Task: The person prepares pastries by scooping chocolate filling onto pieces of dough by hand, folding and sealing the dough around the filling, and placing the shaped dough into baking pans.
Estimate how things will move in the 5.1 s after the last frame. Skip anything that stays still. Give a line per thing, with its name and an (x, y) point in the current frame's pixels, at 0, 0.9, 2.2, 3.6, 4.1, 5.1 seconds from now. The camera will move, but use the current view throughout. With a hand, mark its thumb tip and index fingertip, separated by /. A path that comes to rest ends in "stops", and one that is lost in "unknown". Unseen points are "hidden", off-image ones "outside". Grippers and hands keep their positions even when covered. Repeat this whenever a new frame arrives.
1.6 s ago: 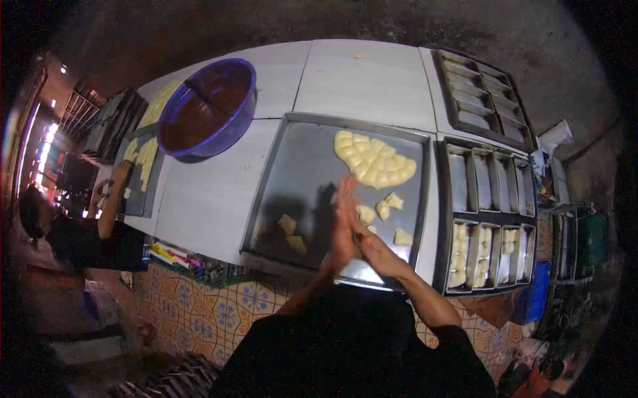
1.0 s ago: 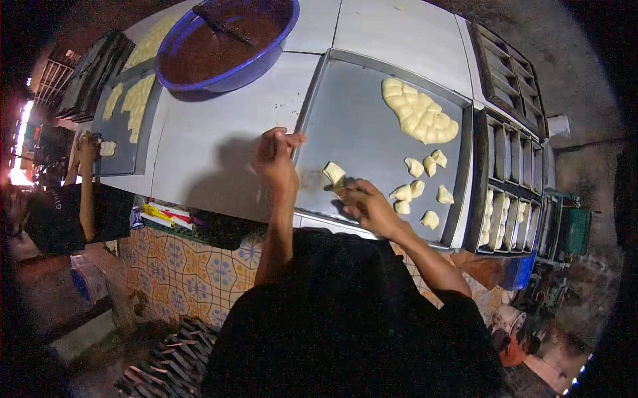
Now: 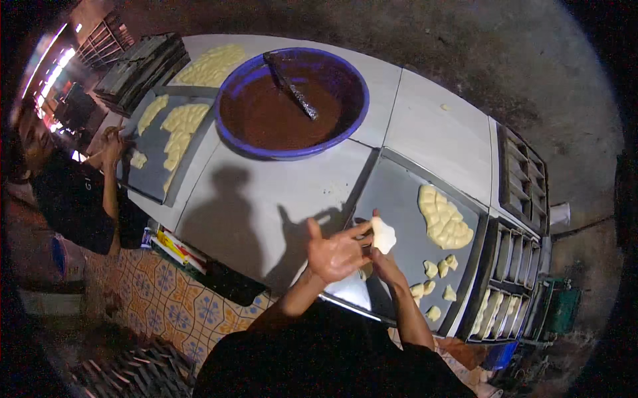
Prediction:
small dough piece: (383, 235) (371, 214) (385, 237) hidden hidden (388, 235)
small dough piece: (362, 265) (362, 265) (362, 265) hidden (363, 201) (372, 271)
left hand: (307, 217)/(377, 221) (338, 181)/(366, 196) (333, 240)/(331, 223) (318, 104)/(307, 114) (328, 146)/(371, 181) (369, 266)/(367, 246)
right hand: (366, 247)/(361, 221) (373, 223)/(367, 215) (388, 245)/(393, 228) (374, 240)/(377, 201) (382, 210)/(368, 202) (374, 262)/(379, 243)

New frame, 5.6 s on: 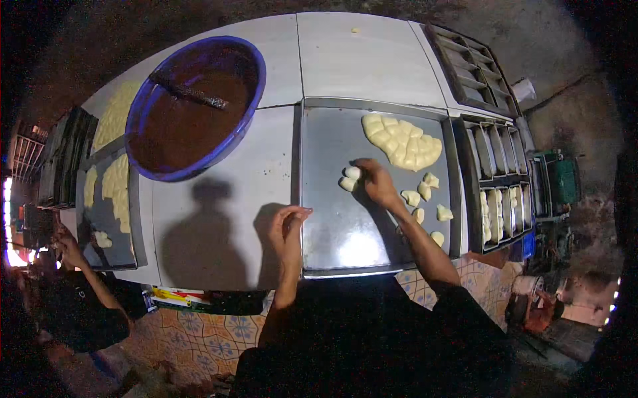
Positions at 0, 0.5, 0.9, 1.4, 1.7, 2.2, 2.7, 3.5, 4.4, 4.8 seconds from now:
small dough piece: (411, 198) (415, 191) (332, 220) (278, 152) (216, 139) (294, 174) (327, 216) (355, 217) (346, 203) (356, 232)
left hand: (301, 211)/(301, 208) (318, 211)/(318, 208) (335, 214)/(330, 205) (214, 154)/(280, 129) (230, 103)/(233, 120) (237, 151)/(292, 153) (323, 216)/(320, 196) (347, 225)/(331, 195) (342, 198)/(340, 189) (350, 219)/(339, 185)
right hand: (360, 178)/(351, 162) (411, 205)/(406, 193) (339, 209)/(335, 198) (339, 230)/(319, 171) (324, 220)/(320, 167) (317, 177)/(303, 175) (339, 221)/(336, 214) (355, 219)/(351, 196) (350, 197)/(351, 192) (352, 216)/(345, 200)

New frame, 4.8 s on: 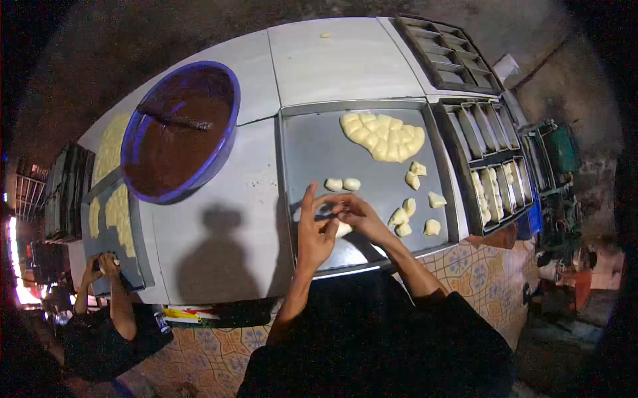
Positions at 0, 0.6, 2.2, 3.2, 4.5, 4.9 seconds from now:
small dough piece: (342, 229) (338, 180) hidden hidden (348, 185) (348, 185)
small dough piece: (412, 180) (412, 180) (328, 195) (224, 149) (345, 223) (354, 182)
small dough piece: (419, 168) (419, 168) (419, 168) (419, 168) (419, 168) (337, 252)
left hand: (337, 218)/(322, 186) (318, 183)/(319, 179) (326, 203)/(321, 195) (197, 116)/(235, 141) (339, 226)/(319, 201) (333, 255)/(341, 235)
right hand: (339, 215)/(330, 200) (343, 184)/(337, 167) (328, 192)/(323, 182) (314, 177)/(312, 154) (347, 218)/(337, 205) (362, 184)/(354, 174)

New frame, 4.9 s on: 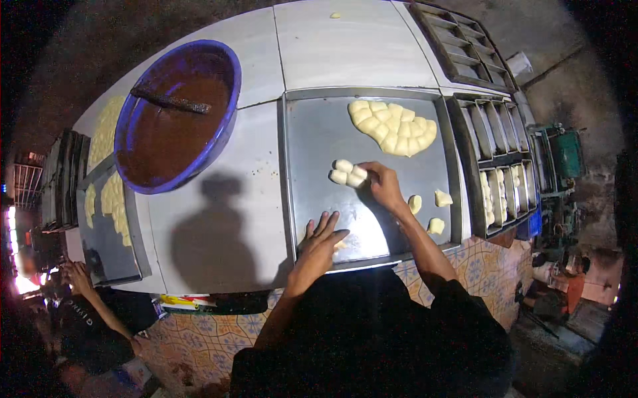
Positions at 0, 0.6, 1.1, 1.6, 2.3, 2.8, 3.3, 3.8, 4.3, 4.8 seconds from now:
small dough piece: (338, 176) (344, 172) (519, 189) hidden hidden hidden hidden hidden hidden hidden
small dough piece: (343, 166) (346, 169) (520, 189) hidden hidden hidden hidden hidden hidden hidden
small dough piece: (339, 244) (319, 241) (321, 226) (382, 217) (347, 224) (327, 187) (207, 144) (311, 187) (350, 228) (348, 205)
left hand: (335, 248)/(344, 228) (291, 226)/(324, 225) (169, 126)/(157, 128) (388, 208)/(391, 193) (352, 228)/(341, 214) (236, 215)/(306, 175) (205, 97)/(223, 133) (282, 176)/(306, 171) (341, 219)/(342, 216) (331, 219)/(323, 203)
right hand: (368, 177)/(361, 166) (339, 171)/(334, 169) (517, 185)/(516, 181) (492, 196)/(496, 184) (347, 224)/(338, 212) (334, 224)/(313, 165) (326, 197)/(324, 152) (324, 195)/(322, 182) (345, 227)/(342, 217) (349, 211)/(346, 182)

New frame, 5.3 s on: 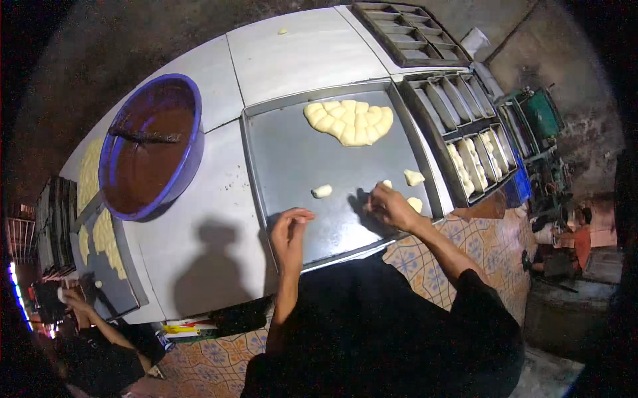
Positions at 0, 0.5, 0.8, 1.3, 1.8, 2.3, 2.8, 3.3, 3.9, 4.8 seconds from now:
small dough piece: (349, 215) (312, 216) (278, 215) (306, 198) (312, 219) (256, 186) (207, 155) (287, 208) (317, 233) (321, 179)
small dough piece: (363, 197) (343, 193) (361, 192) (384, 190) (384, 190) (384, 190) (384, 190) (384, 190) (384, 190) (391, 185)
small dough piece: (386, 185) (348, 176) (396, 158) (391, 161) stops
left hand: (300, 218)/(301, 212) (310, 226)/(300, 220) (272, 215)/(267, 204) (289, 214)/(276, 193) (289, 217)/(300, 208) (161, 133)/(174, 138) (179, 139)/(212, 151) (292, 216)/(284, 201) (318, 229)/(306, 212) (299, 216)/(299, 207)
right hand: (373, 206)/(372, 197) (355, 171)/(349, 158) (377, 167)/(382, 152) (302, 214)/(296, 191) (289, 228)/(276, 205) (295, 209)/(284, 162) (287, 189)/(284, 166) (304, 213)/(295, 205) (319, 228)/(307, 218) (383, 192)/(382, 186)

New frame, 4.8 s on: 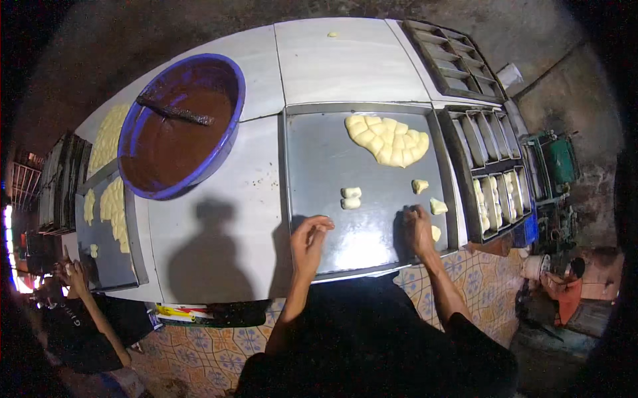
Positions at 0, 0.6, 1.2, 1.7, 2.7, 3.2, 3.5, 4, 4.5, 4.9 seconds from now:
small dough piece: (413, 210) (345, 235) (205, 160) (286, 181) (356, 244) (363, 209) (363, 209) hidden hidden hidden
small dough piece: (420, 185) (420, 185) (420, 185) (420, 185) (420, 185) (417, 187) (388, 192) (323, 215) (331, 212) (269, 149)
left hand: (323, 227)/(324, 218) (328, 224)/(336, 221) (209, 116)/(213, 124) (247, 143)/(281, 157) (354, 240)/(348, 226) (301, 225)/(297, 213) (331, 221)/(328, 208) (321, 207)/(317, 204) (322, 213)/(323, 208) (213, 164)/(258, 141)
right hand: (403, 216)/(402, 210) (337, 231)/(330, 197) (336, 213)/(330, 171) (323, 188)/(311, 177) (353, 239)/(347, 224) (403, 190)/(406, 171) (393, 196)/(396, 182) (339, 189)/(327, 183) (329, 200)/(316, 194) (334, 201)/(330, 159)

